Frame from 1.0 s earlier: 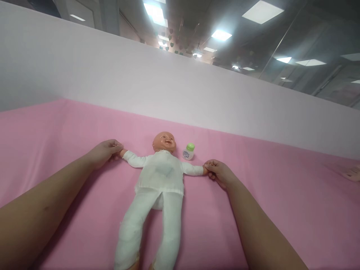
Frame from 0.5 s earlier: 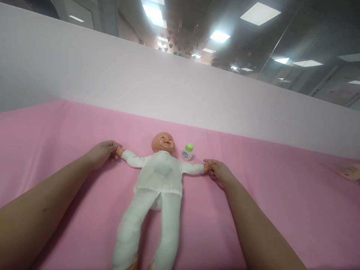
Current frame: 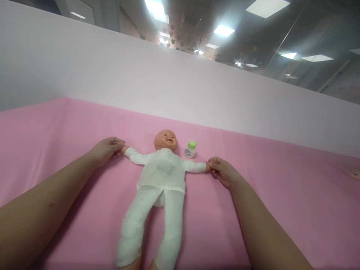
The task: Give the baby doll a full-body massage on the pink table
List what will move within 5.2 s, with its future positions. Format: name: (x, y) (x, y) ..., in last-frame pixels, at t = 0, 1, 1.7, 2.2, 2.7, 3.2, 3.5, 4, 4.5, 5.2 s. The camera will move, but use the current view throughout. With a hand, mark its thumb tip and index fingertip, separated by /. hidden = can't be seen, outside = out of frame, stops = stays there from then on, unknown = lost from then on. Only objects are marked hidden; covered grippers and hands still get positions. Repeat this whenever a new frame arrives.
left hand: (125, 147)/(123, 146) (125, 148)/(124, 145) (123, 147)/(125, 145) (125, 145)/(121, 148) (124, 148)/(124, 145) (125, 145)/(122, 147) (123, 147)/(123, 144) (130, 156)/(127, 154) (147, 168)/(149, 159) (132, 150)/(127, 152)
right hand: (208, 165)/(210, 164) (208, 164)/(211, 163) (209, 163)/(209, 162) (208, 163)/(210, 167) (210, 163)/(209, 160) (208, 161)/(210, 168) (210, 162)/(209, 161) (205, 163)/(205, 161) (186, 174)/(182, 165) (203, 157)/(208, 152)

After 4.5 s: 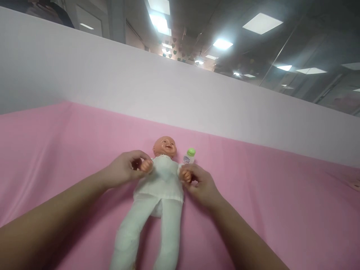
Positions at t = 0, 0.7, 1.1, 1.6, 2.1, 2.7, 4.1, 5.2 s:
left hand: (145, 174)/(148, 165) (131, 155)/(127, 157) (134, 155)/(131, 155) (149, 183)/(154, 176) (129, 154)/(125, 154) (149, 181)/(153, 175) (146, 187)/(152, 181) (143, 164)/(143, 159)
right hand: (185, 181)/(181, 171) (203, 164)/(208, 159) (199, 165)/(209, 155) (179, 187)/(169, 181) (201, 165)/(204, 164) (179, 188)/(173, 180) (179, 191)/(170, 186) (190, 173)/(192, 161)

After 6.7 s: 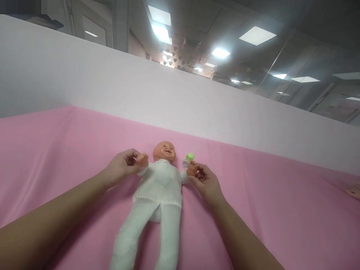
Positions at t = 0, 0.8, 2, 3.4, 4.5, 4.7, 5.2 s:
baby doll in white outfit: (159, 190) (159, 191) (159, 190) (163, 187) stops
left hand: (142, 169)/(140, 162) (132, 157)/(128, 155) (145, 184)/(150, 180) (146, 188)/(159, 171) (148, 182)/(160, 171) (151, 183)/(163, 173) (154, 228)/(174, 222)
right hand: (190, 177)/(192, 165) (199, 169)/(204, 161) (180, 189)/(174, 177) (200, 168)/(207, 165) (183, 171)/(185, 162) (178, 175)/(175, 166) (202, 168)/(204, 165)

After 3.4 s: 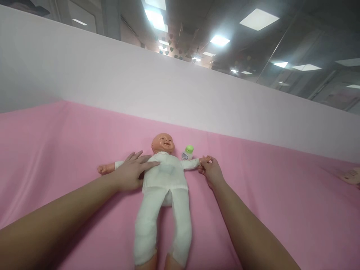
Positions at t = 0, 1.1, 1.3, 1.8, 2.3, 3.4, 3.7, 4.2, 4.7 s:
left hand: (146, 181)/(158, 164) (148, 175)/(160, 164) (151, 176)/(163, 165) (155, 218)/(175, 212) (151, 183)/(166, 175) unknown
right hand: (200, 160)/(206, 157) (183, 164)/(185, 155) (178, 167)/(174, 159) (202, 160)/(204, 157) (192, 159)/(194, 156) (200, 160)/(206, 156) (191, 160)/(194, 154) (184, 164)/(184, 156) (202, 161)/(208, 158)

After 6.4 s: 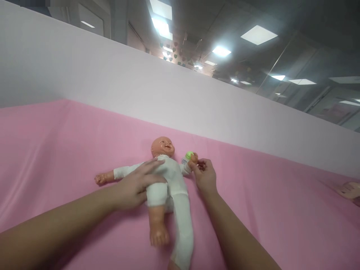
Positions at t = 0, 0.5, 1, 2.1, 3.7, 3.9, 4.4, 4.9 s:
baby doll in white outfit: (165, 184) (165, 184) (165, 185) (165, 185) (164, 184) (165, 185) (155, 180) (152, 181)
left hand: (151, 191)/(166, 184) (153, 182)/(165, 175) (155, 222)/(175, 214) (156, 208)/(173, 200) unknown
right hand: (193, 164)/(197, 162) (183, 169)/(184, 162) (201, 168)/(205, 167) (202, 164)/(204, 161) (202, 168)/(208, 167) (198, 171)/(201, 166) (174, 188)/(164, 176) (139, 246)/(129, 242)

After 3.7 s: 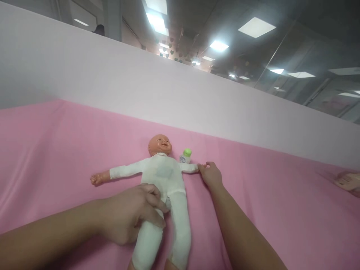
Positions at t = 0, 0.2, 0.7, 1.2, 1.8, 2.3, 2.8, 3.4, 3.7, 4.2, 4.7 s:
baby doll in white outfit: (162, 182) (162, 183) (151, 178) (148, 179) (147, 180) (149, 181) stops
right hand: (200, 165)/(206, 164) (196, 168)/(199, 162) (171, 185)/(161, 174) (135, 244)/(125, 241) (160, 207)/(153, 197) (162, 190)/(154, 176) outside/(134, 252) (164, 194)/(158, 179) (162, 198)/(159, 173) outside/(136, 257) (159, 210)/(156, 189)

